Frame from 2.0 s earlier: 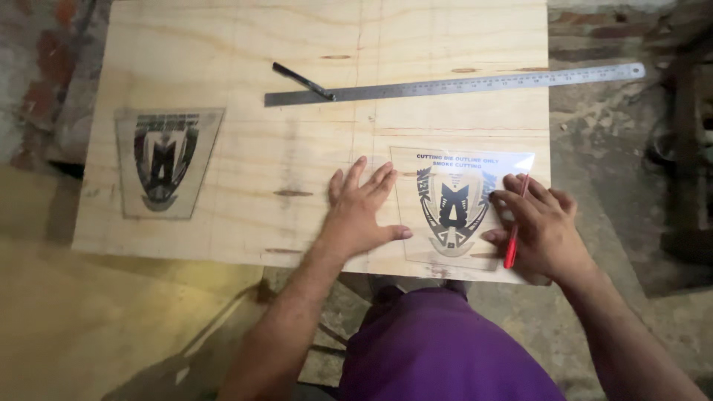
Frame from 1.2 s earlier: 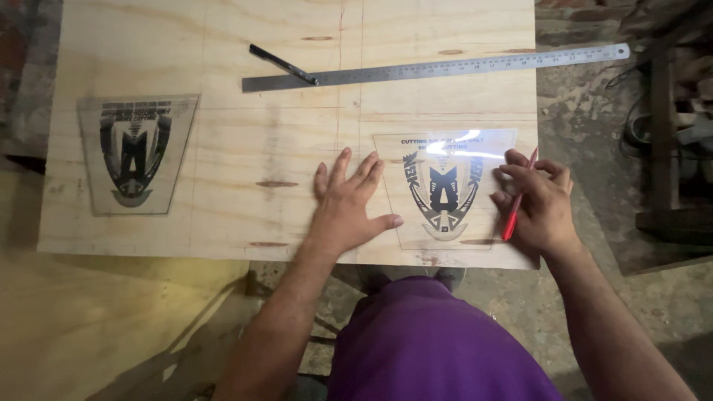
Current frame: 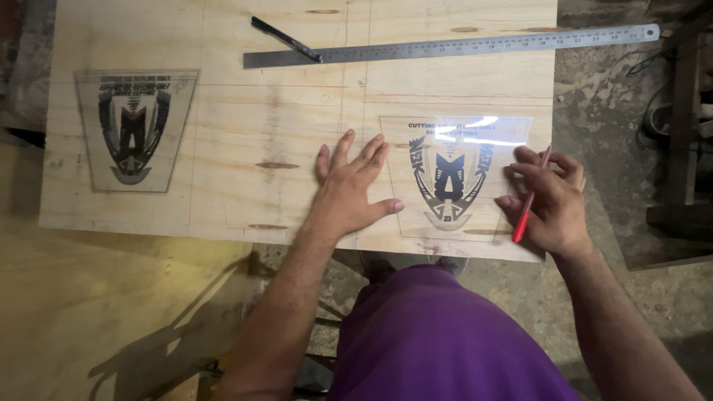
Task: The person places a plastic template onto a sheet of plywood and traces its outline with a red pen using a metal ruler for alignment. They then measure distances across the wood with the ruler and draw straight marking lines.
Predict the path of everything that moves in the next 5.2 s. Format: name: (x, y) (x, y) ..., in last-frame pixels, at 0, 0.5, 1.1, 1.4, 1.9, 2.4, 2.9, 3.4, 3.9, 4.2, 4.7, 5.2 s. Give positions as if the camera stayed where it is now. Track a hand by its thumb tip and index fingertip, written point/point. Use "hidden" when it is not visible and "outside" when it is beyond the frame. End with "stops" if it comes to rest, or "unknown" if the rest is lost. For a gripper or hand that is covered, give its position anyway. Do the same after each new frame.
left hand: (403, 209)/(384, 144) (403, 209)/(383, 144) (402, 210)/(385, 144) (403, 210)/(384, 145) (404, 211)/(385, 146) (403, 212)/(384, 149) (403, 213)/(385, 148) (404, 211)/(384, 148) (404, 212)/(384, 148) (405, 212)/(385, 148) (404, 212)/(386, 148) (423, 212)/(412, 152)

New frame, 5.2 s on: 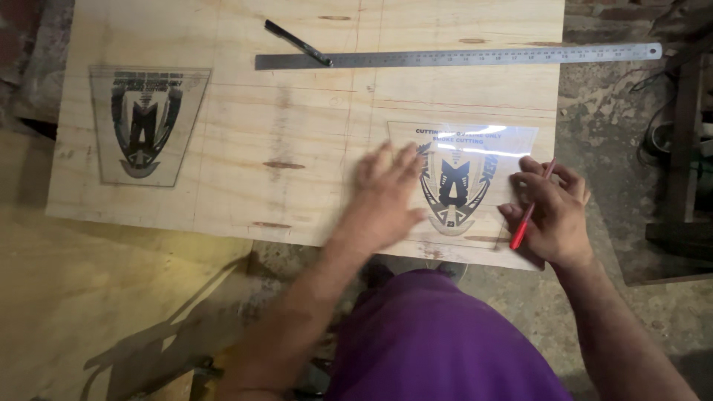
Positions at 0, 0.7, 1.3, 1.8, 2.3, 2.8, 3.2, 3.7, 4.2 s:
red pen: (531, 206) (568, 168) (402, 146) (401, 153) (399, 162) (408, 108) (399, 61) (410, 82) (489, 103)
left hand: (426, 215)/(417, 156) (462, 223)/(448, 191) (466, 244)/(466, 233) (469, 244)/(471, 234) (472, 243)/(471, 235) (452, 232)/(448, 203) (454, 228)/(449, 204) (441, 211)/(442, 191) (453, 197)/(442, 169)
right hand: (502, 211)/(514, 180) (521, 155)/(503, 141) (389, 184)/(392, 181) (388, 196)/(393, 193) (389, 203)/(388, 195) (392, 145)/(390, 138) (372, 94)/(375, 88) (383, 101)/(383, 93) (452, 114)/(455, 108)

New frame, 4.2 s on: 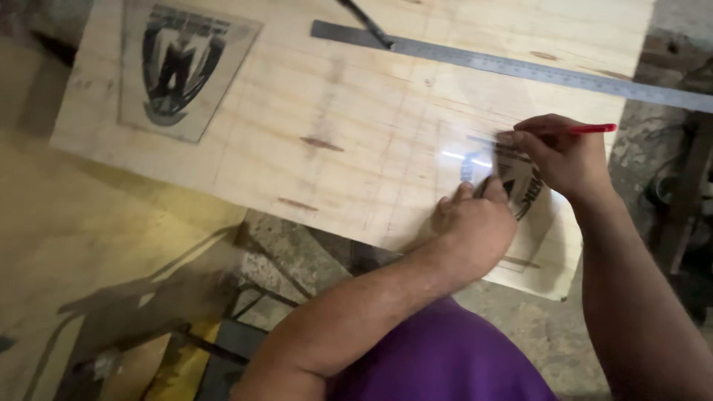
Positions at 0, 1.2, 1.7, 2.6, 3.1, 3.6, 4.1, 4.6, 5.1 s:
red pen: (560, 131) (616, 193) (559, 297) (584, 236) (566, 344) (519, 295) (505, 280) (530, 287) (649, 309)
left hand: (500, 219)/(491, 188) (500, 210)/(526, 177) (491, 215)/(527, 175) (492, 214)/(534, 188) (501, 211)/(537, 189) stops
right hand: (518, 135)/(520, 129) (592, 174)/(598, 168) (544, 271)/(549, 261) (572, 214)/(576, 206) (539, 304)/(545, 293) (485, 279)/(481, 263) (465, 269)/(462, 253) (493, 274)/(490, 265) (590, 278)/(590, 272)

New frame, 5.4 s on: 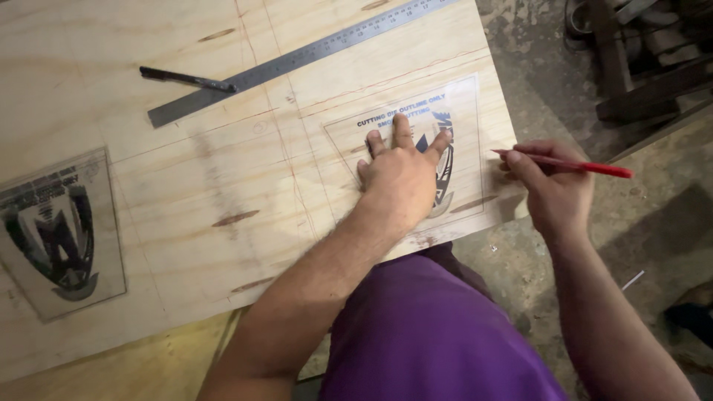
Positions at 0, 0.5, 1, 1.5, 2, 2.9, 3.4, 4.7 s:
red pen: (564, 164) (557, 151) (528, 167) (546, 190) (533, 226) (530, 213) (483, 241) (514, 205)
right hand: (511, 156)/(516, 151) (510, 142)/(514, 137) (497, 149)/(501, 143) (494, 187)/(495, 181) (486, 224)/(480, 221) (481, 226)/(477, 220) (441, 244)/(434, 235) (463, 218)/(463, 214)

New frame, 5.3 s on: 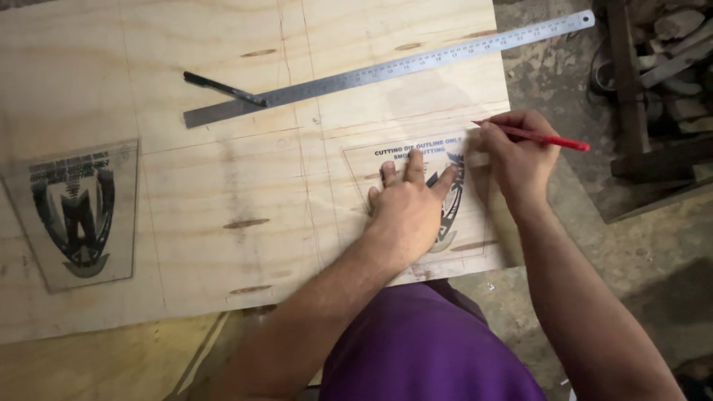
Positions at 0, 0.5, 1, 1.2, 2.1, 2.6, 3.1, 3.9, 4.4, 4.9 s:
red pen: (533, 135) (527, 133) (525, 135) (526, 135) (557, 147) (429, 87) (332, 161) stops
black marker pen: (225, 89) (225, 89) (225, 89) (225, 89) (225, 89) (225, 89) (225, 89) (335, 65) (562, 131) (531, 162)
left hand: (429, 205)/(453, 169) (438, 206)/(451, 167) (437, 206)/(453, 169) (435, 204)/(452, 168) (436, 206)/(455, 169) (453, 205)/(444, 182) (447, 190)/(436, 153) (447, 195)/(440, 159) (439, 220)/(455, 174) (431, 222)/(454, 178)
right hand: (487, 127)/(494, 124) (478, 122)/(486, 123) (482, 123)/(490, 124) (484, 121)/(492, 123) (508, 128)/(515, 127) (417, 144)/(427, 98) (280, 117)/(288, 89) (336, 70)/(326, 54) (541, 144)/(526, 124) (499, 154)/(505, 147)

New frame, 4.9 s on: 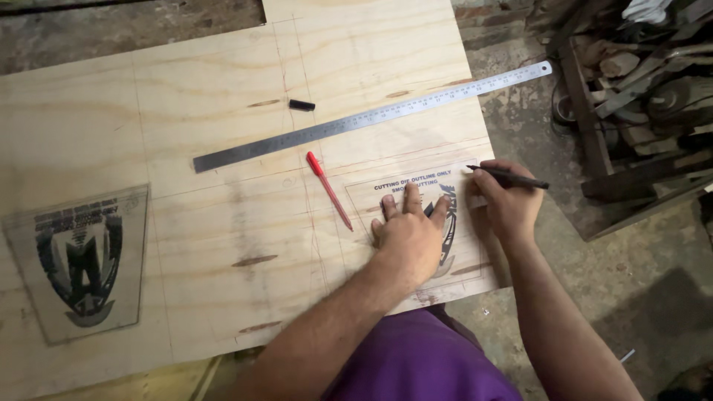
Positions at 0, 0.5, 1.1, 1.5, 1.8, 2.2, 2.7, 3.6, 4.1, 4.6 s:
black marker pen: (509, 176) (502, 176) (505, 175) (503, 173) (505, 178) (521, 178) (478, 189) (381, 161) (361, 180) (353, 190)
black marker cap: (302, 106) (302, 106) (302, 106) (302, 106) (302, 106) (302, 106) (302, 106) (317, 164) (310, 193) (318, 208)
left hand: (429, 238)/(444, 196) (426, 242)/(444, 195) (429, 237)/(445, 195) (431, 235)/(445, 194) (430, 235)/(447, 193) (428, 234)/(444, 192) (360, 178)/(349, 159) (315, 171)/(307, 159) (310, 202)/(301, 192) (314, 219)/(309, 208)
right hand: (480, 172)/(484, 165) (475, 171)/(479, 165) (475, 171)/(480, 165) (476, 168)/(479, 163) (476, 170)/(479, 164) (491, 170)/(496, 165) (461, 187)/(450, 178) (367, 161)/(365, 153) (348, 181)/(347, 176) (339, 198)/(335, 193)

